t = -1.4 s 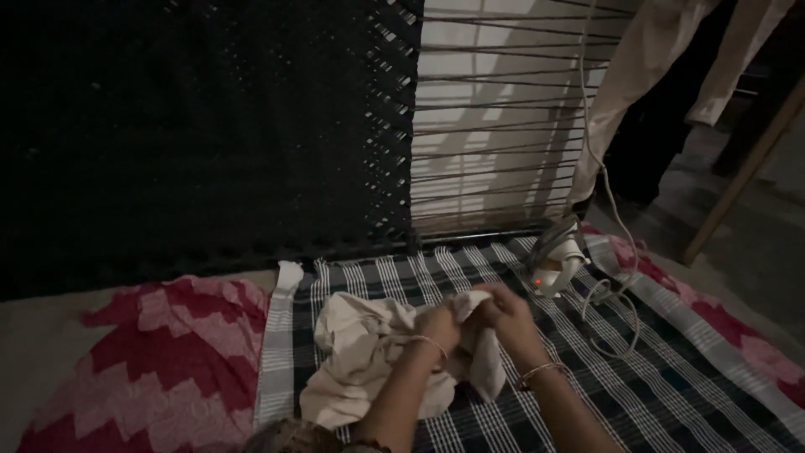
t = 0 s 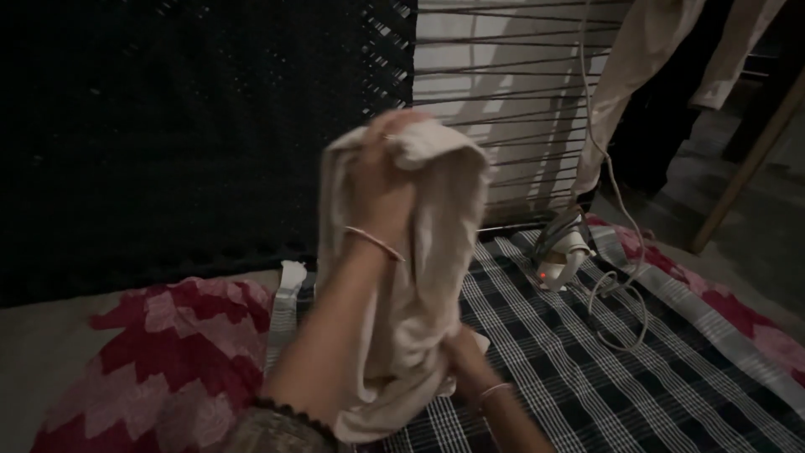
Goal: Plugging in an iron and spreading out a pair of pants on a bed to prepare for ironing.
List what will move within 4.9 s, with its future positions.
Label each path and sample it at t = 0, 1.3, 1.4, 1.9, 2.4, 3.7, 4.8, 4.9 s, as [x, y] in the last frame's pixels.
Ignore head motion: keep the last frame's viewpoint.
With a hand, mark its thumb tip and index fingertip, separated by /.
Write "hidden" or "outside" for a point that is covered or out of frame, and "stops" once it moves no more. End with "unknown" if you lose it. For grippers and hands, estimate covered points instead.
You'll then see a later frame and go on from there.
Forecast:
cream pants: [409, 277] [423, 363] [429, 368] [412, 354] [434, 345] [451, 336] [434, 401] [432, 394]
left hand: [415, 141]/[419, 119] [358, 276]/[321, 261] [394, 311]/[356, 279] [423, 379]/[428, 371] [335, 313]/[339, 309] [350, 287]/[352, 297] [400, 345]/[401, 337] [392, 333]/[391, 332]
right hand: [438, 322]/[428, 318] [501, 286]/[500, 265] [493, 321]/[500, 300] [497, 413]/[480, 363] [569, 336]/[568, 332] [606, 322]/[595, 327] [495, 380]/[490, 365] [500, 360]/[492, 347]

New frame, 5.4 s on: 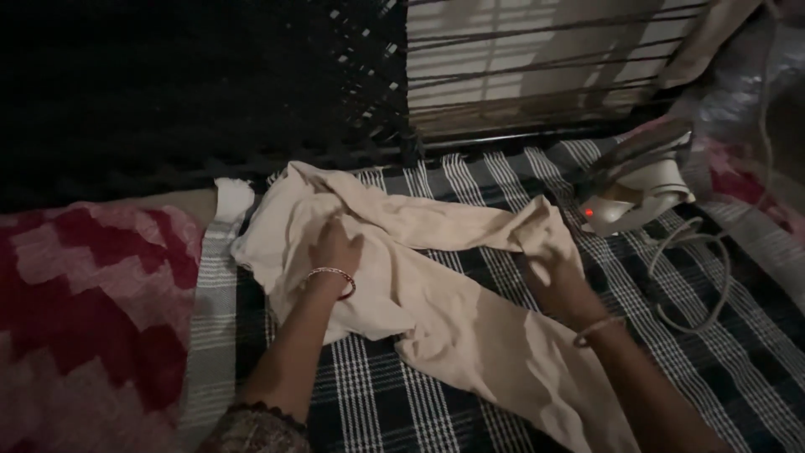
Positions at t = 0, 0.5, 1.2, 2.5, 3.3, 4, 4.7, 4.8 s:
cream pants: [409, 283] [417, 276] [408, 292] [388, 306] [428, 277] [394, 297] [418, 336] [420, 334]
left hand: [357, 232]/[328, 202] [299, 281]/[265, 279] [278, 271]/[291, 271] [447, 367]/[457, 335] [333, 238]/[328, 230] [300, 358]/[302, 342] [390, 314]/[391, 310] [397, 305]/[402, 298]
right hand: [529, 278]/[529, 254] [534, 416]/[523, 374] [524, 376]/[524, 343] [536, 384]/[524, 359] [707, 317]/[710, 299] [669, 405]/[669, 397] [651, 367]/[656, 381] [651, 361]/[660, 384]

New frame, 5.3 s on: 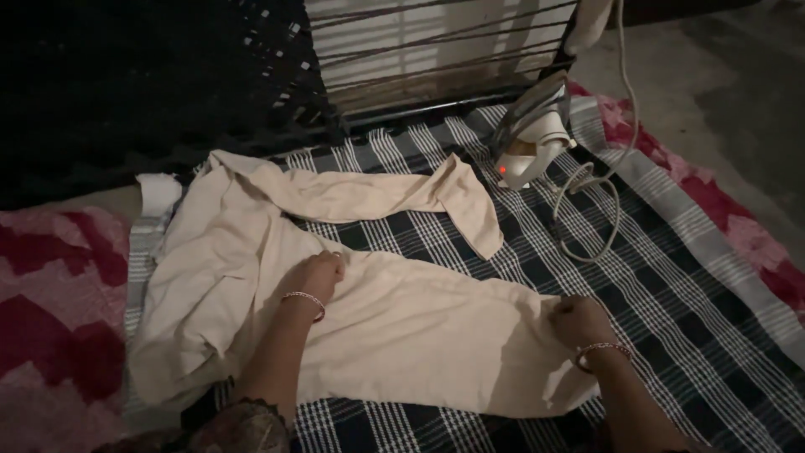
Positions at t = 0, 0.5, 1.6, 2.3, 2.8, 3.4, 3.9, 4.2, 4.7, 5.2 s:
cream pants: [358, 308] [355, 304] [343, 271] [348, 282] [353, 269] [342, 261] [332, 251] [334, 246] [332, 246] [337, 253]
left hand: [337, 277]/[335, 276] [333, 277]/[328, 264] [297, 247]/[290, 235] [294, 258]/[286, 260] [316, 234]/[307, 207] [358, 302]/[363, 293] [308, 297]/[324, 283] [302, 273]/[316, 260] [297, 256]/[288, 252] [339, 302]/[330, 273]
right hand: [552, 315]/[557, 312] [590, 301]/[583, 292] [715, 256]/[714, 253] [639, 275]/[657, 277] [599, 267]/[612, 252] [595, 289]/[600, 288] [585, 315]/[593, 328] [587, 306]/[591, 304] [570, 314]/[575, 325] [577, 279]/[584, 284]

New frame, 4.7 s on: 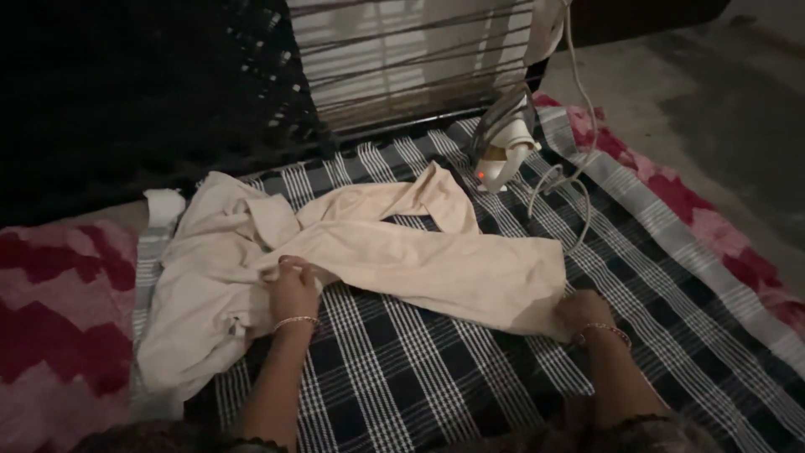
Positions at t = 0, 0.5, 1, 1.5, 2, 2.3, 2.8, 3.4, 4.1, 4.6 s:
cream pants: [340, 258] [345, 264] [343, 256] [347, 258] [366, 262] [369, 268] [349, 265] [310, 280] stops
left hand: [310, 267]/[301, 265] [348, 308]/[339, 282] [405, 308]/[405, 293] [407, 270]/[403, 262] [359, 278]/[362, 259] [313, 235]/[322, 224] [273, 225]/[285, 213] [476, 291]/[480, 275] [426, 254]/[432, 243] [397, 235]/[410, 238]
right hand: [560, 308]/[566, 318] [562, 273]/[569, 278] [571, 236]/[577, 235] [613, 240]/[611, 214] [606, 238]/[606, 218] [602, 232]/[596, 213] [569, 258]/[565, 248] [484, 280]/[490, 256] [491, 281]/[485, 279] [459, 350]/[474, 344]

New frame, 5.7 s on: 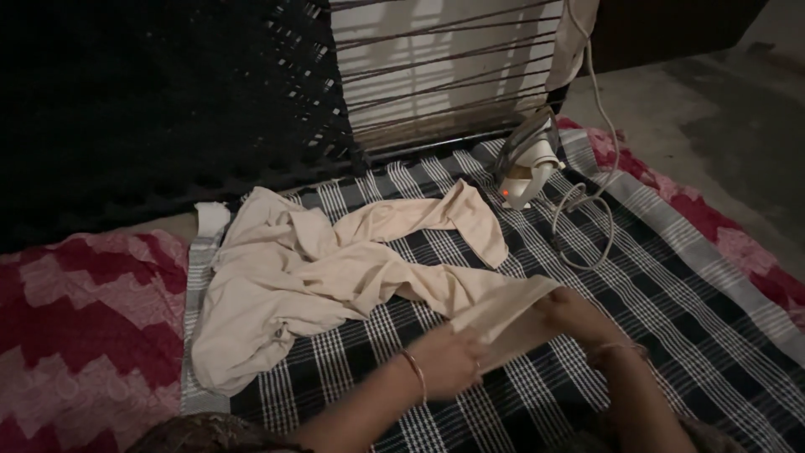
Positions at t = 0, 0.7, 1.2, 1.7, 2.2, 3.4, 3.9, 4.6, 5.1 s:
cream pants: [346, 277] [361, 281] [357, 270] [354, 270] [382, 244] [379, 252] [373, 295] [377, 303] [388, 291]
left hand: [477, 384]/[464, 371] [459, 364]/[469, 357] [392, 299]/[402, 279] [387, 283]/[383, 275] [373, 230]/[371, 228] [361, 264]/[373, 238] [393, 347]/[400, 342] [305, 321]/[296, 310] [251, 340]/[235, 340]
right hand: [530, 297]/[521, 294] [609, 305]/[608, 307] [563, 327]/[561, 325] [567, 327]/[573, 318] [627, 263]/[622, 250] [638, 243]/[633, 237] [632, 324]/[624, 317] [408, 353]/[402, 345] [402, 342]/[393, 328]

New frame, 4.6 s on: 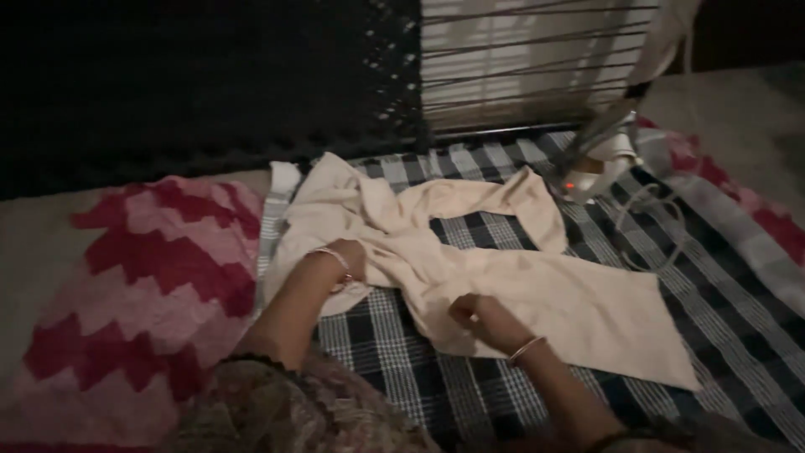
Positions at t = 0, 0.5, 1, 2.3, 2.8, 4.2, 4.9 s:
cream pants: [434, 271] [443, 262] [440, 252] [400, 271] [402, 264] [413, 255] [429, 253]
left hand: [360, 279]/[352, 268] [307, 290]/[291, 288] [250, 196]/[252, 188] [249, 266]/[245, 275] [321, 299]/[329, 272] [242, 231]/[230, 227] [259, 275]/[267, 265]
right hand: [460, 322]/[454, 314] [451, 312]/[442, 299] [460, 306]/[464, 283] [392, 318]/[397, 312] [433, 304]/[435, 303] [465, 283]/[466, 284] [532, 252]/[530, 259]

